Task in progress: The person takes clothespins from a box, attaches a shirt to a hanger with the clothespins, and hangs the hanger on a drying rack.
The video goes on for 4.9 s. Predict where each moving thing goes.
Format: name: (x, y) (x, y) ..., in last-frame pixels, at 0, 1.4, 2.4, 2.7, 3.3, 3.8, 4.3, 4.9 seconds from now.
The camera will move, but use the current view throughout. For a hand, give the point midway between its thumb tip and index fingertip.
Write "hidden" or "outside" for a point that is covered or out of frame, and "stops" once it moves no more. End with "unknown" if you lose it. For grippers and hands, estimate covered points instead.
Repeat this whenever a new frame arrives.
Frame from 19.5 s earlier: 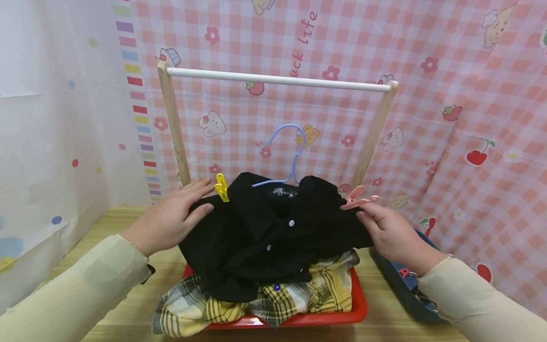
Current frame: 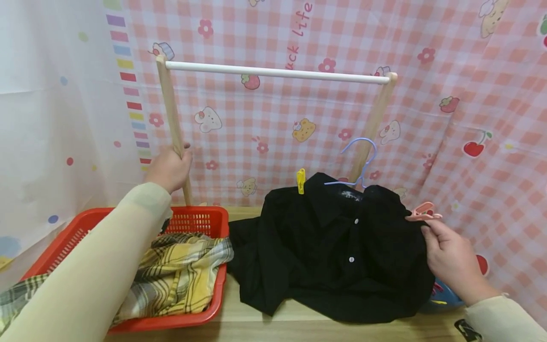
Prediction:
black shirt on blue hanger: (333, 250) (325, 243) (304, 225) (297, 217) (290, 203) (284, 197) (281, 196) (278, 197)
pink clothespin: (421, 213) (398, 199) (362, 175) (356, 167) (354, 144) (345, 133) (339, 131) (334, 131)
right hand: (410, 219) (390, 209) (354, 187) (348, 179) (345, 158) (337, 150) (333, 147) (328, 147)

